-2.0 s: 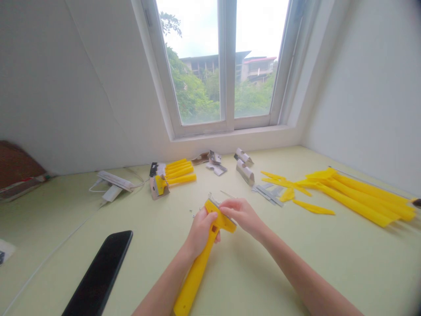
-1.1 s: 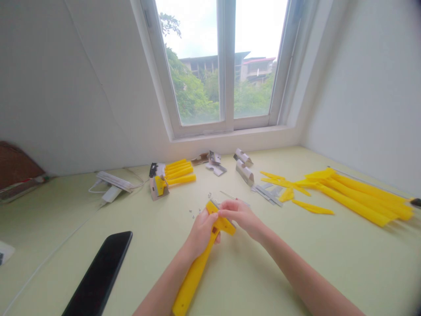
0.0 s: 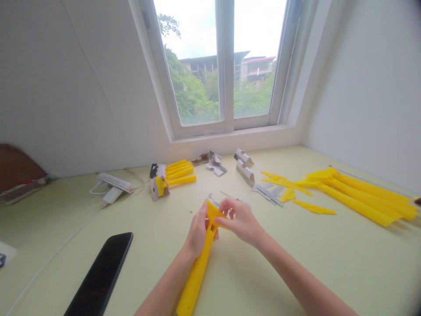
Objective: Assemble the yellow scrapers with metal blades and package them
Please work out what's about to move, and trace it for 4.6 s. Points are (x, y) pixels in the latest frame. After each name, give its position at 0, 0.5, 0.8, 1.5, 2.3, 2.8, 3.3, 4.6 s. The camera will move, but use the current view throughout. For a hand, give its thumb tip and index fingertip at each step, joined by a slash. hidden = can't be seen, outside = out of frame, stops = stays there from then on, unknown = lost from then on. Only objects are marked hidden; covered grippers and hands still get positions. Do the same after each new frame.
yellow scraper clamp plate: (216, 213) (229, 209) (238, 196) (228, 208) (227, 206) (227, 201) (217, 210) (215, 215)
metal scraper blade: (216, 205) (214, 209) (215, 210) (217, 213) (210, 208) (212, 208) (206, 204) (202, 204)
left hand: (206, 205)/(217, 217) (209, 206)/(212, 212) (209, 206)/(213, 210) (209, 206)/(213, 207) (205, 203)/(208, 204) (209, 206)/(211, 205) (212, 208)/(213, 205) (209, 207)/(213, 208)
right hand: (220, 219)/(221, 215) (225, 207)/(230, 207) (232, 199)/(233, 202) (220, 212)/(233, 218) (222, 214)/(226, 219) (226, 204)/(222, 203) (219, 209)/(214, 213) (218, 210)/(217, 214)

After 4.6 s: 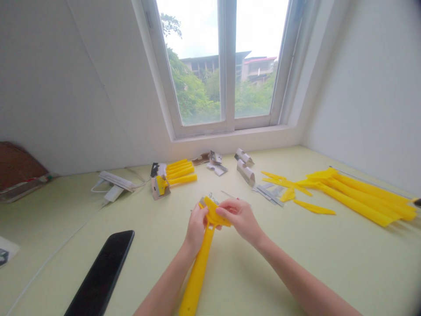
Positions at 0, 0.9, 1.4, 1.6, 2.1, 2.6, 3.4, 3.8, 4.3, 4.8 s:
yellow scraper clamp plate: (216, 213) (213, 213) (212, 213) (210, 211) (210, 211) (209, 211) (209, 211) (210, 213) (210, 213) (208, 210)
metal scraper blade: (203, 203) hidden hidden hidden hidden hidden hidden (210, 204) (212, 206) (208, 201)
left hand: (210, 206)/(214, 206) (206, 203)/(212, 209) (205, 203)/(211, 210) (203, 203)/(209, 208) (203, 204)/(209, 208) (200, 202)/(209, 207) (201, 202)/(209, 208) (206, 203)/(210, 208) (207, 204)/(210, 207) (203, 201)/(207, 199)
right hand: (219, 208)/(218, 213) (217, 210)/(217, 214) (216, 206)/(213, 212) (217, 209)/(211, 208) (217, 210)/(210, 207) (217, 210)/(209, 205) (217, 210)/(209, 205) (216, 211)/(208, 210) (217, 211)/(210, 206) (219, 210)/(221, 219)

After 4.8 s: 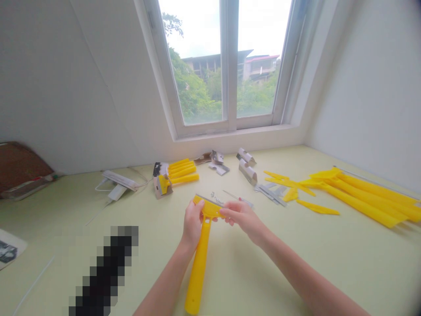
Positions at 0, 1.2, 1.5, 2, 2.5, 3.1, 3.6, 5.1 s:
yellow scraper handle: (201, 255) (205, 249) (200, 244) (205, 245) (206, 247) (206, 248) (206, 248) (200, 244)
left hand: (205, 200)/(209, 198) (218, 208)/(222, 214) (209, 202)/(212, 204) (213, 203)/(215, 207) (215, 206)/(219, 209) (218, 208)/(221, 209) (219, 209)/(220, 211) (212, 207)/(213, 209)
right hand: (221, 210)/(224, 218) (222, 208)/(225, 214) (234, 200)/(230, 202) (236, 206)/(234, 209) (234, 207)/(231, 208) (224, 210)/(222, 213) (223, 211)/(223, 208) (232, 200)/(228, 201)

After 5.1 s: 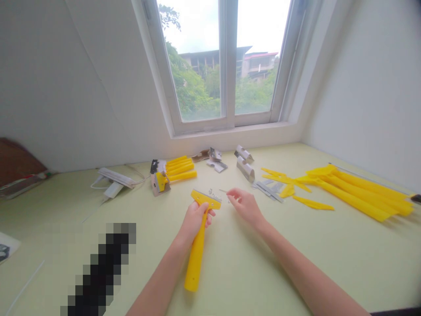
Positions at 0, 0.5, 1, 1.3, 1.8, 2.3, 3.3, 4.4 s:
yellow scraper handle: (198, 241) (198, 245) (203, 255) (202, 255) (202, 253) (203, 256) (209, 245) hidden
yellow scraper clamp plate: (206, 201) (211, 205) (224, 217) (224, 219) (222, 215) (227, 219) (233, 213) (234, 215)
left hand: (210, 203)/(211, 206) (212, 207)/(216, 209) (224, 221)/(230, 224) (224, 223)/(230, 223) (224, 218)/(229, 218) (227, 222)/(233, 224) (229, 229)/(237, 217) (220, 234)/(241, 221)
right hand: (230, 196)/(226, 198) (234, 201)/(231, 203) (219, 208)/(217, 209) (218, 210)/(218, 207) (222, 209)/(223, 216) (220, 210)/(225, 216) (228, 203)/(229, 208) (228, 204)/(228, 208)

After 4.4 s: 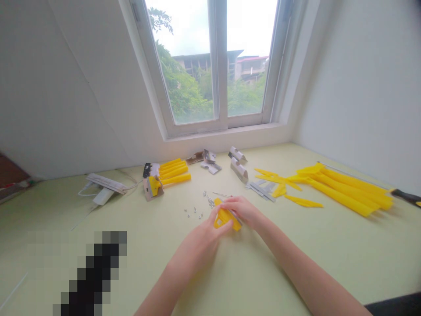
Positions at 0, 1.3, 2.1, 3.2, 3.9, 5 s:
metal scraper blade: hidden (202, 185) (205, 187) (210, 189) stops
left hand: (213, 237)/(234, 223) (200, 203)/(194, 187) (201, 204)/(196, 188) (205, 208)/(201, 191) stops
right hand: (222, 206)/(222, 211) (217, 205)/(213, 209) (217, 206)/(216, 212) (222, 195)/(218, 195) (219, 199)/(218, 196) (221, 199)/(220, 198)

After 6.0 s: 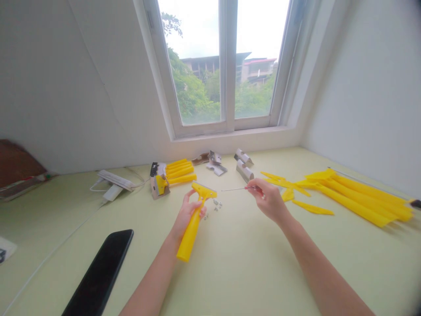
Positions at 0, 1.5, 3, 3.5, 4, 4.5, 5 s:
small clear-handled screwdriver: (247, 188) (237, 194) stops
right hand: (250, 188)/(247, 189) (239, 195)/(236, 193) (243, 192)/(238, 190) (241, 192)/(245, 196) (243, 192)/(242, 193) stops

